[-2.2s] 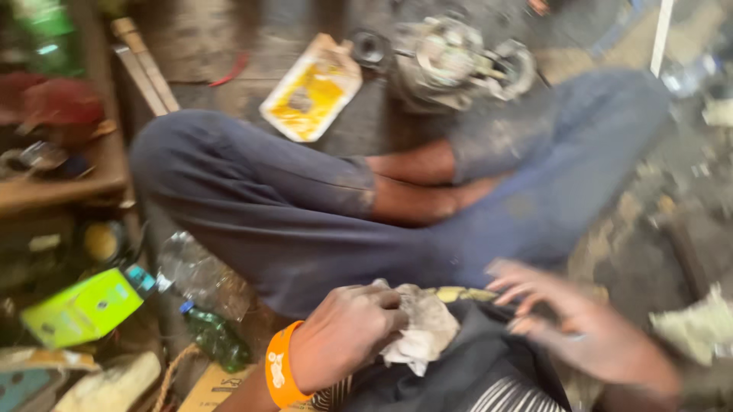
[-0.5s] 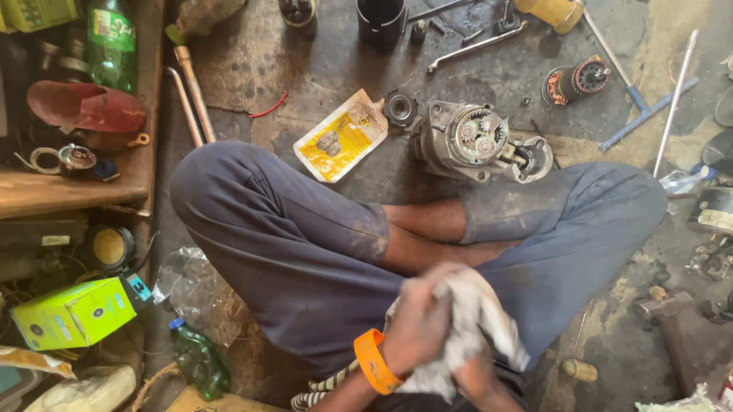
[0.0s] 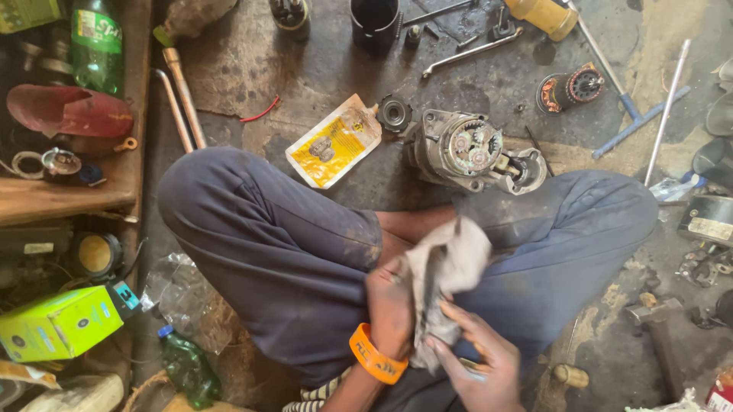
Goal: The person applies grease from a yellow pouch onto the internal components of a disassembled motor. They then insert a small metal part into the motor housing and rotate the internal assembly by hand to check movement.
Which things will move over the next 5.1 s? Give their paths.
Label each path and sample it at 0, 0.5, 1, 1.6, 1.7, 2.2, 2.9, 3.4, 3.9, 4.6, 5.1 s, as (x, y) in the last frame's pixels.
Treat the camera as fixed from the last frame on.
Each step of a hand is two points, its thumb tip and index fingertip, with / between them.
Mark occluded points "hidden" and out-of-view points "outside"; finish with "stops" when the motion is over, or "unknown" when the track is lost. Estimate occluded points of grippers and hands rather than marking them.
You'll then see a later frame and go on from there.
dirty grey-white rag: (442, 280) (386, 354) (403, 349) (437, 360) stops
round black metal cover plate: (393, 113) (393, 113) (393, 111) (448, 237) (461, 267) (476, 233) (470, 146) (473, 142) (476, 140) (483, 139) (485, 140)
left hand: (425, 274)/(433, 269) (448, 369)/(457, 361) (494, 333)/(494, 314) (430, 212)/(457, 189) (453, 219)/(494, 226) (462, 174)/(499, 178) (439, 120)/(444, 121) (454, 146)/(448, 124) (470, 160)/(466, 117) (470, 139)/(473, 113) (470, 128)/(477, 108)
right hand: (435, 343)/(454, 297) (569, 337)/(551, 306) (408, 102)/(387, 90) (511, 227)/(525, 211) (475, 304)/(472, 265) (489, 262)/(482, 196) (495, 177)/(468, 112) (501, 175)/(478, 107) (508, 160)/(487, 107) (524, 168)/(503, 101) (524, 169)/(504, 104)

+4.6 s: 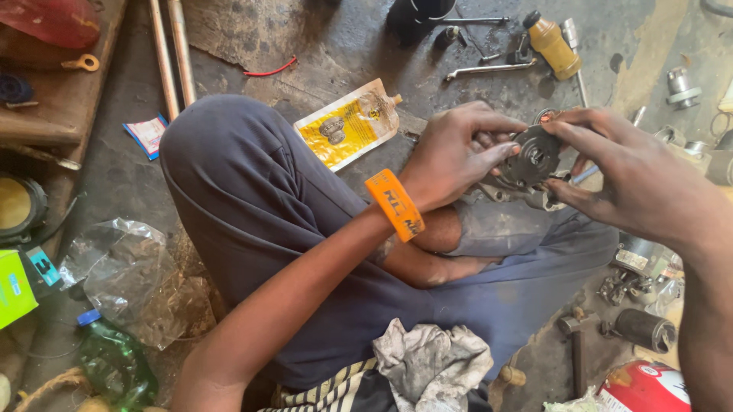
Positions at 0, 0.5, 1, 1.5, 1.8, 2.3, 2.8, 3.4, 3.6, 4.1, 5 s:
grey metal starter motor housing: (510, 172) (510, 172) (510, 172) (504, 173) (491, 165) (485, 168) (484, 170) (485, 173) stops
left hand: (513, 152)/(521, 127) (512, 141)/(520, 124) (526, 169)/(529, 116) (505, 162)/(519, 142) (493, 187)/(526, 133) (495, 163)/(537, 134) (487, 183)/(530, 137) (501, 161)/(529, 143) (504, 160)/(512, 148) (513, 152)/(510, 141) (513, 146)/(514, 133)
right hand: (553, 189)/(551, 123) (551, 189)/(549, 127) (584, 186)/(598, 141) (543, 182)/(545, 170) (518, 181)/(518, 172) (504, 185)/(504, 173) (501, 189)/(497, 178) (499, 193)/(497, 181) stops

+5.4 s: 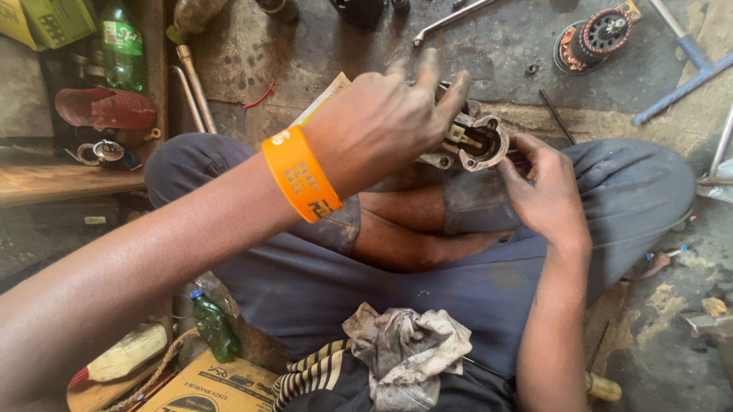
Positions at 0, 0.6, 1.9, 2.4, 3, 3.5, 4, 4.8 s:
round black metal cover plate: hidden hidden (378, 107) (428, 130) (414, 112) stops
grey metal starter motor housing: (460, 135) (466, 136) (422, 117) (443, 131) (437, 147) (429, 154) (444, 134) (463, 143)
left hand: (418, 116)/(453, 74) (438, 121)/(431, 112) (410, 160)/(398, 108) (417, 171)/(420, 115) (429, 168)/(422, 131) (393, 156)/(410, 120) (411, 148)/(430, 93) (444, 116)/(445, 98)
right hand: (498, 158)/(499, 138) (501, 158)/(503, 132) (489, 176)/(456, 87) (494, 204)/(497, 107) (479, 212)/(497, 165) (495, 215)/(472, 201) (571, 163)/(498, 164) (562, 121)/(506, 124)

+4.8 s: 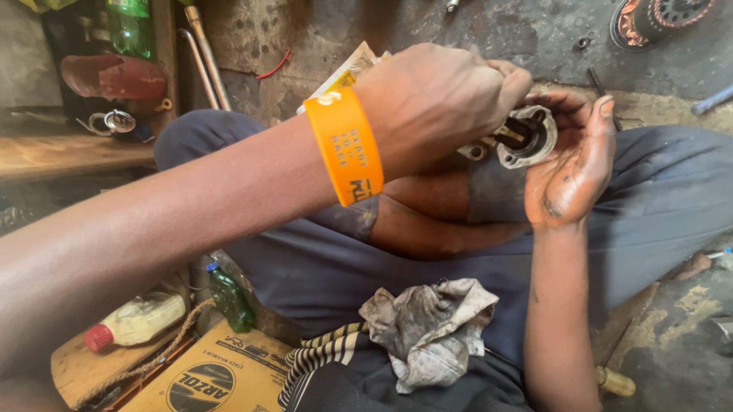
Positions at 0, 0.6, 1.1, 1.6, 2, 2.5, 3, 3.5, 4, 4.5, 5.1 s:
round black metal cover plate: (457, 92) (457, 92) (457, 92) (457, 92) (457, 92) (457, 92) (457, 92) (457, 92) (457, 92) (457, 98) (523, 98)
grey metal starter motor housing: (502, 128) (506, 128) (508, 130) (510, 132) (510, 131) (506, 125) (518, 127) (510, 128) (508, 104) stops
left hand: (484, 98)/(487, 77) (499, 95)/(488, 78) (478, 87)/(475, 74) (489, 89)/(483, 81) (492, 95)/(486, 81) (501, 75)/(533, 17) (584, 88)/outside (513, 151)/(510, 86) (477, 105)/outside (545, 149)/(514, 32) (542, 151)/(530, 45)
right hand: (620, 105)/(551, 107) (626, 103)/(563, 97) (620, 105)/(559, 98) (618, 105)/(556, 99) (615, 105)/(553, 102) (618, 105)/(566, 95) (620, 105)/(575, 96) (591, 106)/(549, 101) (580, 91)/(551, 80) (495, 147)/(490, 33) (546, 160)/(527, 58)

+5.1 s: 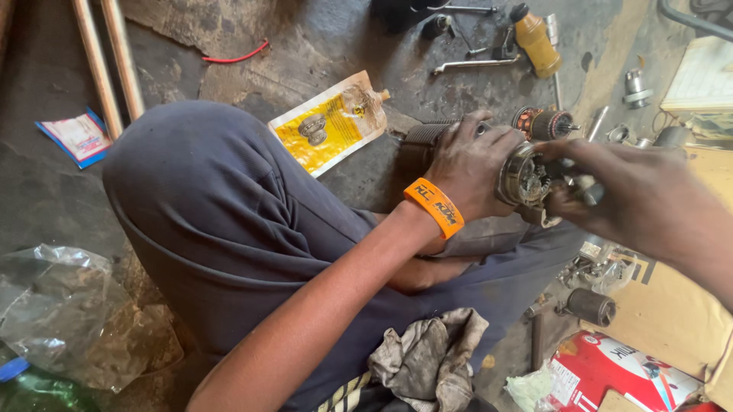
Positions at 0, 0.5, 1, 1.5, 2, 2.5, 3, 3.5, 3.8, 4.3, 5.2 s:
round black metal cover plate: (578, 183) (632, 193) (606, 210) (552, 210) (558, 176) (538, 175) (539, 172) (534, 173) stops
grey metal starter motor housing: (498, 169) (498, 168) (520, 172) (487, 158) (504, 166) (501, 166) (500, 162) (499, 168) (501, 174) (483, 167) (483, 167)
left hand: (506, 207)/(520, 134) (509, 204)/(517, 131) (525, 190)/(509, 133) (535, 214)/(519, 206) (475, 144)/(474, 119) (475, 159)/(483, 120) (514, 185)/(514, 124) (530, 167)/(515, 130) (519, 158)/(502, 126) (425, 80)/(430, 91) (544, 118)/(529, 106)
right hand: (548, 220)/(542, 149) (604, 200)/(601, 165) (569, 235)/(579, 188) (527, 256)/(545, 187) (559, 208)/(555, 143) (546, 209)/(537, 144) (543, 208)/(530, 141) (541, 209)/(528, 149) (583, 150)/(592, 75) (592, 155)/(593, 29) (653, 149)/(574, 142)

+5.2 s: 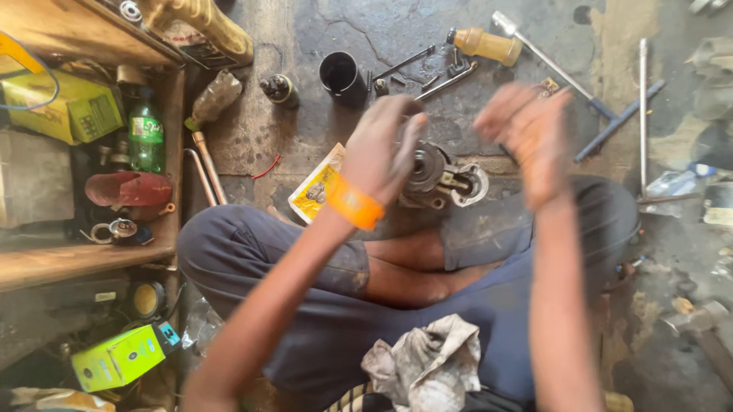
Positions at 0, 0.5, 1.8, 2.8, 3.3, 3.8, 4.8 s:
round black metal cover plate: (421, 166) (421, 166) (421, 166) (421, 166) (465, 184) (471, 198) (435, 176)
grey metal starter motor housing: (433, 177) (435, 186) (414, 177) (405, 171) (448, 186) (453, 192) (454, 182)
left hand: (416, 122)/(410, 117) (438, 132)/(428, 140) (338, 95)/(360, 101) (394, 170)/(374, 128) (451, 213)/(438, 144) (445, 187)/(436, 154) (474, 196)/(468, 153)
right hand: (580, 83)/(500, 117) (461, 194)/(452, 198) (523, 54)/(509, 65) (466, 148)/(460, 120) (478, 226)/(494, 154) (487, 239)/(487, 170) (477, 225)/(459, 152)

